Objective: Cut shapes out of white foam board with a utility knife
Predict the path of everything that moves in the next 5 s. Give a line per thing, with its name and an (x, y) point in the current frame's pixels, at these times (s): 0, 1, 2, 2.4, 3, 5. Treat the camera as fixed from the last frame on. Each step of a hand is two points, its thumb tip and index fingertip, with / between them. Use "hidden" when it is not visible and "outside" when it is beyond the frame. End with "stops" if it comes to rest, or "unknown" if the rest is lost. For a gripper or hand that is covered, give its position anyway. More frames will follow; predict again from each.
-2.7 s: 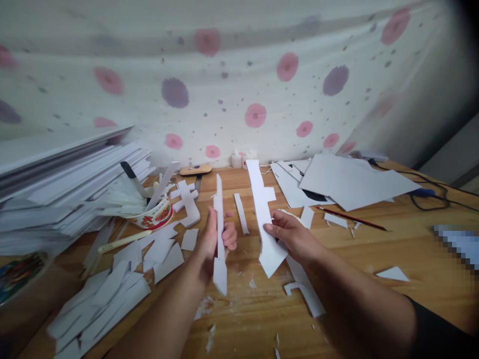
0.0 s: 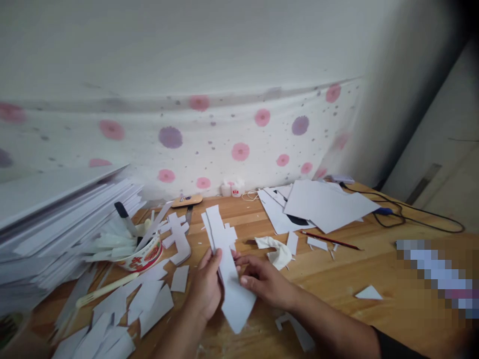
white foam cutout with side tab: (216, 261) (207, 219) stops
white foam cutout with side tab: (230, 269) (209, 217) stops
rectangular white foam board: (305, 200) (305, 200) (301, 194) (297, 192) (227, 266) hidden
utility knife wrapped in white tissue: (272, 248) (272, 248) (272, 248) (272, 248) (272, 248) (313, 276)
left hand: (224, 248)/(226, 248) (224, 255)/(221, 247) (235, 255)/(234, 253) (233, 256)/(232, 253) (218, 248)/(217, 244) unknown
right hand: (241, 280)/(237, 274) (215, 214)/(218, 212) (299, 207)/(305, 204) (295, 200)/(299, 199) (271, 285)/(267, 276) (308, 284)/(303, 273)

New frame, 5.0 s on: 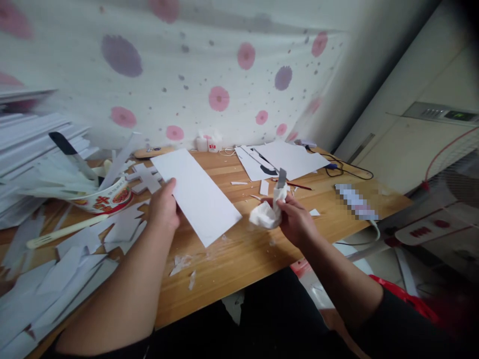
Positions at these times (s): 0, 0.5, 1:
rectangular white foam board: hidden (248, 208) (260, 239)
right hand: (275, 202)/(271, 198) (282, 209)/(280, 208) (277, 205)/(277, 208)

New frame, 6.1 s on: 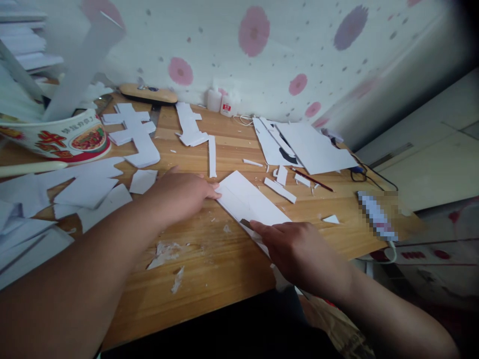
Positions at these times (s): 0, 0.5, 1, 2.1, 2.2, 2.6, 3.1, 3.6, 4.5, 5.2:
utility knife wrapped in white tissue: (256, 231) (259, 234) (262, 239) (273, 251) (274, 251) (278, 256) (284, 262) (290, 267) (302, 280) (298, 272)
right hand: (267, 245)/(249, 223) (275, 249)/(253, 228) (278, 251)/(258, 232) (296, 267)/(270, 244) (298, 269)/(271, 246) (303, 272)/(276, 249) (307, 279)/(280, 255) (318, 285)/(288, 263) (332, 303)/(301, 277) (325, 294)/(297, 266)

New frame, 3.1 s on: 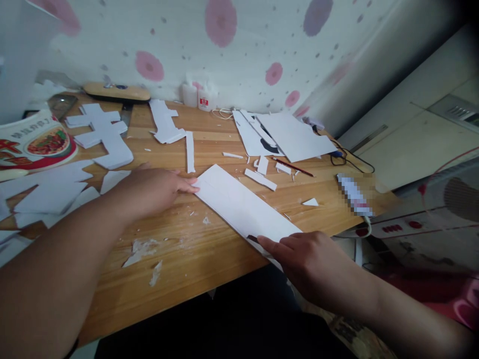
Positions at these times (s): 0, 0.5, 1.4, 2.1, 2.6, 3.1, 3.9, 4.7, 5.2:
rectangular white foam board: (243, 211) (243, 211) (243, 211) (243, 209) (217, 190) stops
utility knife wrapped in white tissue: (261, 246) (267, 250) (278, 260) (275, 254) (226, 226) (226, 229) (232, 233) stops
left hand: (175, 190)/(198, 192) (177, 188)/(199, 190) (175, 185)/(197, 190) (190, 183)/(192, 180) (206, 196)/(208, 182) (213, 209)/(207, 183) stops
right hand: (282, 259)/(257, 241) (291, 263)/(265, 246) (304, 277)/(277, 258) (300, 270)/(274, 249) (241, 238)/(223, 220) (243, 247)/(225, 223) (252, 244)/(229, 225) (243, 245)/(224, 225) (244, 250)/(225, 231)

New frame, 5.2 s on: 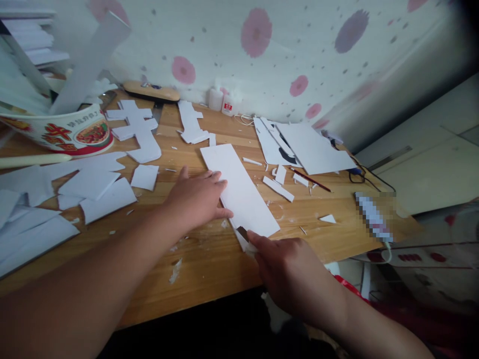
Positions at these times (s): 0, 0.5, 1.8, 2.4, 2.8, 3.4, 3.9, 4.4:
utility knife wrapped in white tissue: (249, 240) (253, 243) (259, 243) (261, 244) (265, 243) (271, 236) (278, 229) (281, 222)
left hand: (232, 212)/(227, 187) (232, 213)/(227, 186) (231, 211)/(227, 186) (242, 225)/(245, 201) (241, 226)/(245, 201) stops
right hand: (264, 259)/(244, 236) (276, 265)/(250, 238) (281, 252)/(257, 246) (278, 253)/(260, 252) (281, 251)/(263, 247) (287, 240)/(272, 242) (290, 229)/(273, 234) (291, 222)/(278, 226)

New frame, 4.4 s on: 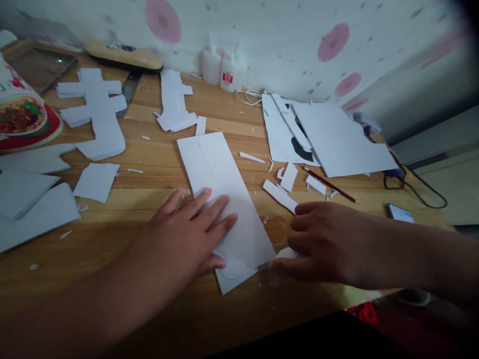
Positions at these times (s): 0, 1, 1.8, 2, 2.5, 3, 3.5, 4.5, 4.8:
utility knife wrapped in white tissue: (278, 259) (294, 243) (275, 234) (277, 236) (275, 237) (275, 237) (277, 241) (286, 262) (287, 266)
left hand: (224, 255)/(234, 220) (223, 262)/(234, 223) (226, 281)/(240, 239) (227, 281)/(241, 237) (228, 284)/(243, 235) (227, 282)/(246, 234) (228, 282)/(249, 227) (233, 281)/(250, 224) (232, 279)/(252, 225)
right hand: (293, 264)/(272, 265) (306, 256)/(291, 227) (285, 250)/(271, 225) (287, 251)/(272, 226) (288, 253)/(272, 227) (286, 251)/(269, 228) (289, 254)/(271, 234) (296, 281)/(279, 262) (298, 286)/(282, 271)

